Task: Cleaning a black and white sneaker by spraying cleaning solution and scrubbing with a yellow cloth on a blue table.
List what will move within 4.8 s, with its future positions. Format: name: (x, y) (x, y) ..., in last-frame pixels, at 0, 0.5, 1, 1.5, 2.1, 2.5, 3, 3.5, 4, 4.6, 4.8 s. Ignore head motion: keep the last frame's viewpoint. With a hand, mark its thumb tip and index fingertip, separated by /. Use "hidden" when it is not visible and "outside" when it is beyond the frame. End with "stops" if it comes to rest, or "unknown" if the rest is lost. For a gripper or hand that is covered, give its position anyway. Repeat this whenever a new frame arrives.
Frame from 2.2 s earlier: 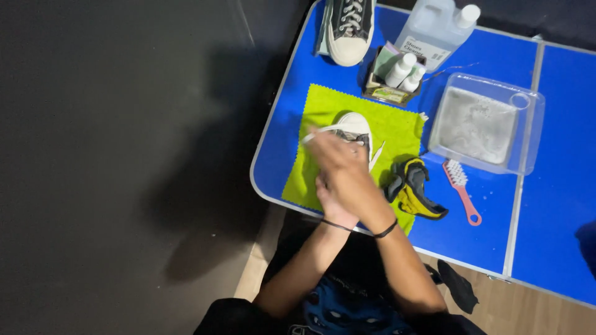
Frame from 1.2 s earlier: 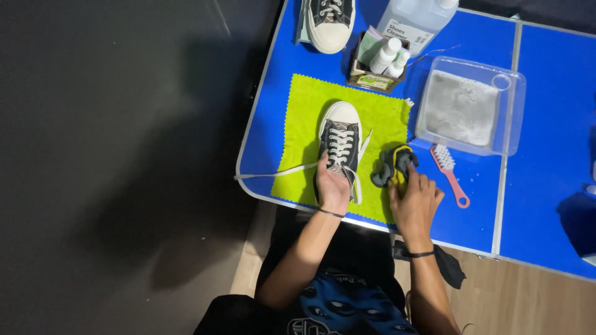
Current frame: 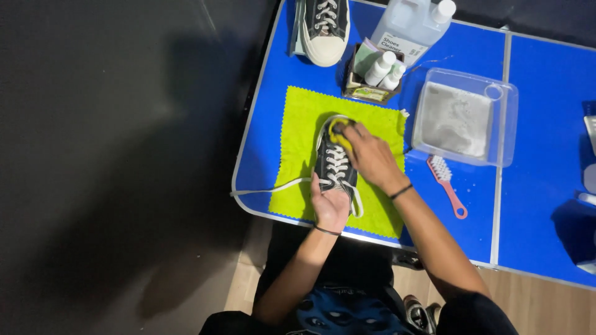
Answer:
yellow and grey cloth: (341, 133) (369, 193) (357, 158) (370, 199) (355, 193) (352, 148) (361, 204) (339, 159) (322, 134) (324, 141) (334, 121)
left hand: (313, 168)/(327, 156) (307, 168)/(328, 157) (311, 165)/(329, 156) (308, 161)/(334, 157) (309, 166)/(325, 157) (307, 167)/(331, 156) (310, 169)/(328, 157) (310, 170)/(322, 157) (296, 176)/(319, 160) (287, 180)/(311, 162) (299, 177)/(322, 162)
right hand: (344, 147)/(338, 134) (372, 191)/(370, 171) (357, 170)/(357, 151) (368, 202)/(369, 185) (358, 211)/(353, 191) (356, 155)/(360, 145) (355, 213)/(361, 204) (349, 180)/(335, 154) (332, 140)/(321, 134) (338, 150)/(330, 150) (341, 130)/(329, 122)

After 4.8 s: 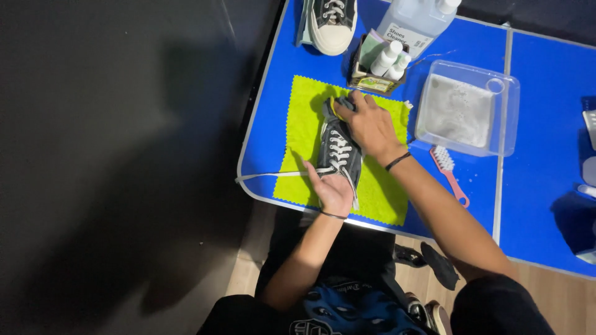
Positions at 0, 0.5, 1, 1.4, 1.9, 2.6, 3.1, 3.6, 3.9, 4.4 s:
yellow and grey cloth: (341, 108) (357, 116) (390, 116) (381, 126) (366, 124) (364, 120) (346, 162) (358, 144) (353, 121) (376, 191)
left hand: (304, 163)/(326, 150) (305, 158)/(333, 148) (304, 160)/(331, 156) (318, 151)/(329, 143) (320, 163)/(328, 151) (323, 158)/(334, 147) (320, 159)/(330, 150) (317, 159)/(332, 147) stops
right hand: (347, 117)/(335, 109) (355, 112)/(358, 100) (400, 100)/(387, 100) (387, 103)/(388, 95) (370, 110)/(369, 95) (370, 104)/(368, 90) (348, 169)/(336, 153) (361, 151)/(357, 134) (359, 131)/(357, 113) (370, 183)/(372, 168)

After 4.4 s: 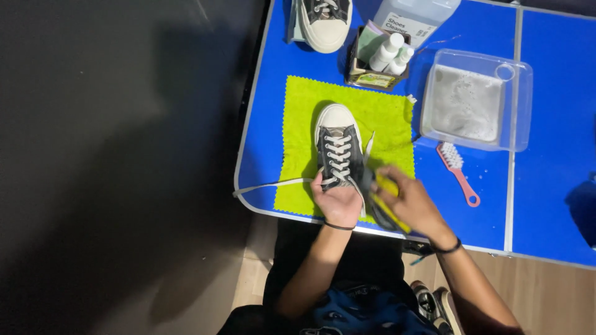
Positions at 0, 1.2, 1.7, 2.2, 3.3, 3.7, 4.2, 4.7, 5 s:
black and white sneaker: (338, 156) (334, 154) (336, 153) (336, 140) (336, 141) (338, 157) (337, 169) (338, 162) (338, 155)
yellow and grey cloth: (380, 196) (360, 138) (361, 175) (339, 161) (307, 163) (324, 112) (310, 144) (296, 102) (295, 87)
left hand: (317, 168)/(331, 154) (316, 165)/(328, 151) (318, 166)/(333, 152) (319, 167)/(332, 155) (311, 176)/(318, 163) (295, 179)/(320, 157) (287, 175)/(317, 152) (294, 177)/(323, 157) (305, 178)/(330, 158)
right hand: (373, 188)/(374, 171) (360, 147)/(364, 130) (361, 185)/(356, 174) (342, 170)/(330, 145) (308, 171)/(302, 167) (338, 119)/(343, 122) (327, 153)/(333, 154) (295, 118)/(299, 104) (293, 94)/(290, 76)

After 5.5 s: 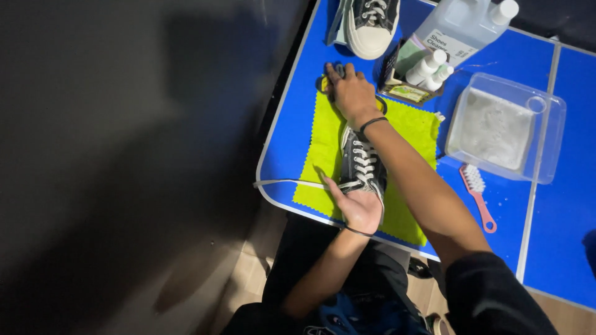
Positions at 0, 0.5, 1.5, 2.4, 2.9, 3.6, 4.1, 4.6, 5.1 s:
black and white sneaker: (362, 163) (364, 153) (362, 168) (362, 170) (366, 162) (366, 159) (360, 160) (365, 159) (385, 153)
yellow and grey cloth: (332, 82) (291, 168) (365, 136) (360, 146) (392, 130) (428, 220) (402, 177) (406, 214) (397, 180)
left hand: (323, 180)/(348, 165) (322, 174)/(348, 157) (331, 169)/(356, 158) (328, 169)/(354, 155) (326, 168)/(352, 155) (365, 163)/(365, 156) (357, 174)/(362, 175) (346, 169)/(353, 179) (359, 166)/(366, 179)
right hand: (328, 88)/(329, 66) (292, 176)/(282, 172) (365, 148)/(363, 138) (364, 155)/(354, 154) (390, 143)/(391, 127) (429, 215)/(425, 202) (398, 188)/(397, 169) (410, 223)/(406, 199) (388, 196)/(378, 175)

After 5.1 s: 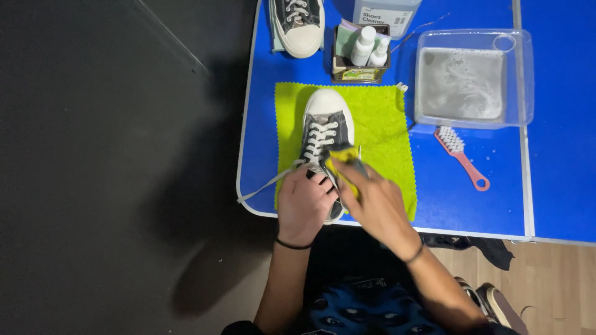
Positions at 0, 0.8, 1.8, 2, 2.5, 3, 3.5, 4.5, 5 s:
black and white sneaker: (323, 144) (322, 129) (321, 137) (320, 134) (320, 133) (320, 134) (311, 131) (331, 118) (383, 161)
yellow and grey cloth: (344, 166) (371, 205) (376, 174) (346, 154) (353, 153) (349, 186) (407, 191) (405, 190) (432, 203)
left hand: (304, 162)/(311, 173) (320, 136)/(323, 146) (330, 167)/(327, 180) (331, 170)/(330, 179) (321, 169)/(322, 180) (321, 169)/(323, 181) (295, 153)/(305, 156) (315, 139)/(318, 144) (381, 197)/(374, 209)
right hand: (337, 183)/(327, 165) (371, 213)/(362, 196) (371, 175)/(368, 156) (347, 167)/(345, 151) (350, 161)/(346, 151) (343, 203)/(339, 188) (409, 214)/(444, 177) (406, 205)/(399, 195) (392, 204)/(455, 186)

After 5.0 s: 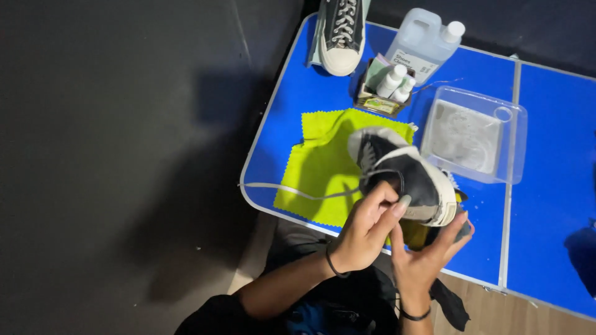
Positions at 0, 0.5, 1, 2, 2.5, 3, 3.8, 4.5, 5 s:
black and white sneaker: (405, 177) (400, 199) (407, 200) (398, 194) (393, 147) (379, 136) (383, 103) (391, 111) (388, 117)
yellow and grey cloth: (438, 226) (454, 225) (462, 227) (461, 216) (438, 133) (416, 109) (405, 132) (395, 149) (385, 158)
lime green mat cloth: (340, 169) (343, 174) (342, 176) (345, 171) (354, 173) stops
left hand: (403, 204)/(391, 216) (345, 135)/(342, 124) (307, 123)/(325, 106) (353, 139)/(353, 116) (394, 152)/(389, 146) (380, 106)/(383, 97) (368, 103)/(370, 104) (373, 114)/(377, 112) (364, 126)/(373, 101)
right hand: (397, 222)/(464, 212) (407, 241)/(451, 219) (415, 244)/(461, 219) (403, 231)/(439, 207) (387, 167)/(418, 117) (416, 118)/(435, 88) (410, 141)/(429, 115) (389, 155)/(402, 137) (372, 172)/(384, 150)

